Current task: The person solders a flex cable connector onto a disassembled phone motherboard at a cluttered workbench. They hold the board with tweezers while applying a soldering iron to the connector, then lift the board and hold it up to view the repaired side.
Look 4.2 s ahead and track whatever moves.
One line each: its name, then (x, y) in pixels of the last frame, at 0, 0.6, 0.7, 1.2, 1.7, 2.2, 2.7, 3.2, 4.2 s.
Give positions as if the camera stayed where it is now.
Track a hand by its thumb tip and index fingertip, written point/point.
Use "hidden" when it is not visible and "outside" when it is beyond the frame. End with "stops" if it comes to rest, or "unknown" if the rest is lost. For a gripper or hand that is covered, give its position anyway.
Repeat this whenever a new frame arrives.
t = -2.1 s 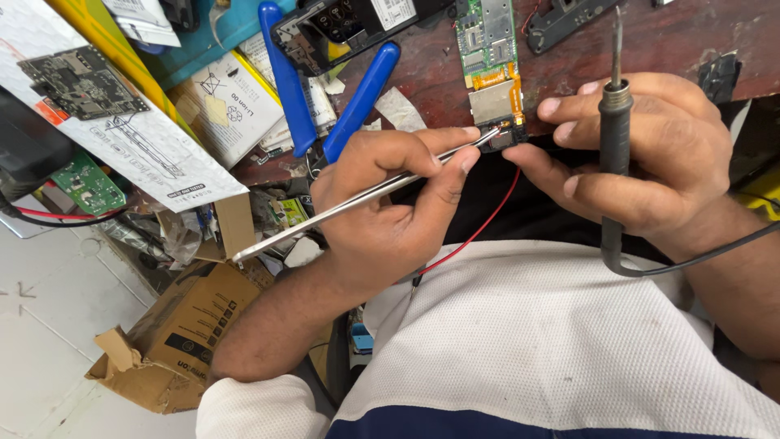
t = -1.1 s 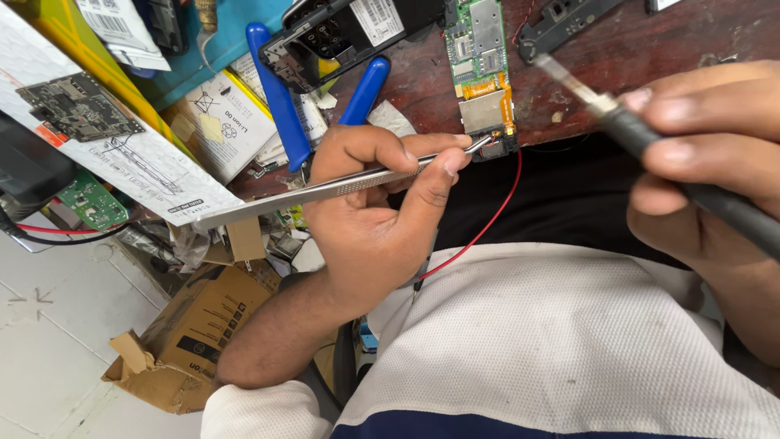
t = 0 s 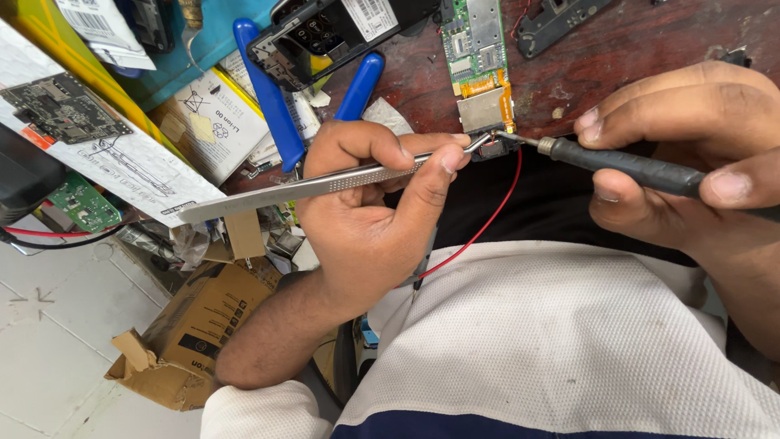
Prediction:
soldering iron with dark handle: (636, 167) (632, 169) (634, 168) (632, 173) (634, 171) (633, 172) (631, 173) (632, 172) (655, 155)
long steel tweezers: (333, 183) (331, 183) (331, 183) (331, 184) (330, 183) (328, 181) (327, 181) (325, 175) (320, 171)
right hand: (578, 181)/(637, 155) (578, 178)/(679, 161) (580, 178)/(677, 158) (572, 181)/(659, 159) (585, 184)/(677, 171) (582, 186)/(672, 171) (577, 186)/(678, 168) (581, 181)/(682, 171) (622, 188)/(701, 131)

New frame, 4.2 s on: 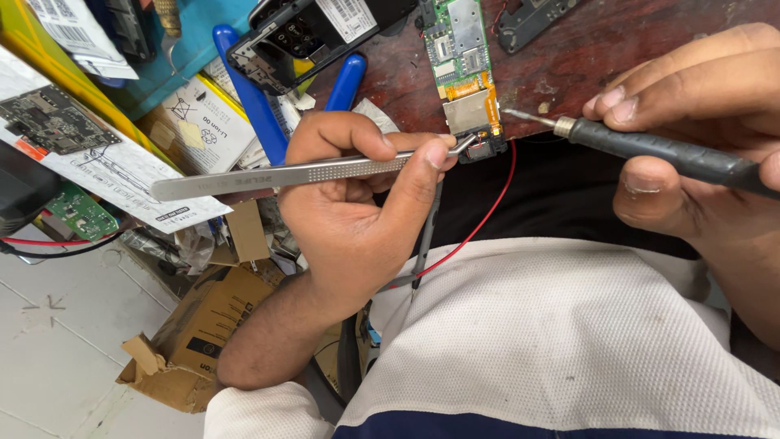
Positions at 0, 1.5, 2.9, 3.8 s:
long steel tweezers: (311, 173) (484, 148) hidden hidden
left hand: (429, 153)/(385, 151) (538, 124)/(512, 122) (551, 172)/(558, 113) (656, 359)/(676, 335)

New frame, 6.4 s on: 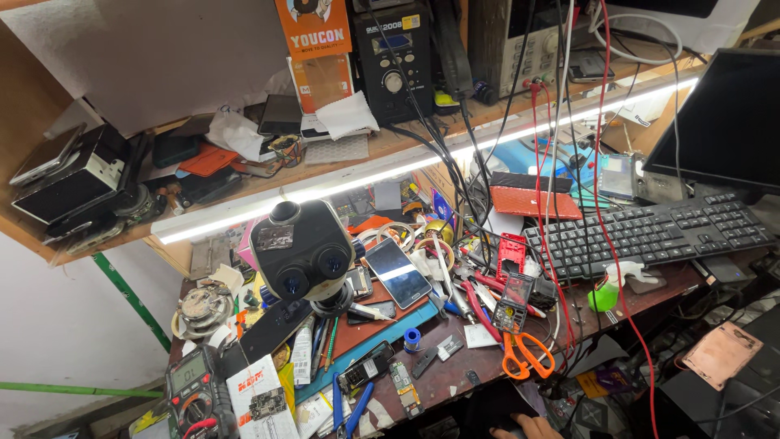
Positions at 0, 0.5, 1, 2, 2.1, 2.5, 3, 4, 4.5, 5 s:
green phone motherboard with orange flex cable: (405, 389) (405, 389) (405, 389) (405, 389) (405, 389) (405, 389) (410, 401) outside outside outside
right hand: (480, 419)/(465, 405) (475, 431)/(458, 409) outside/(492, 428) unknown

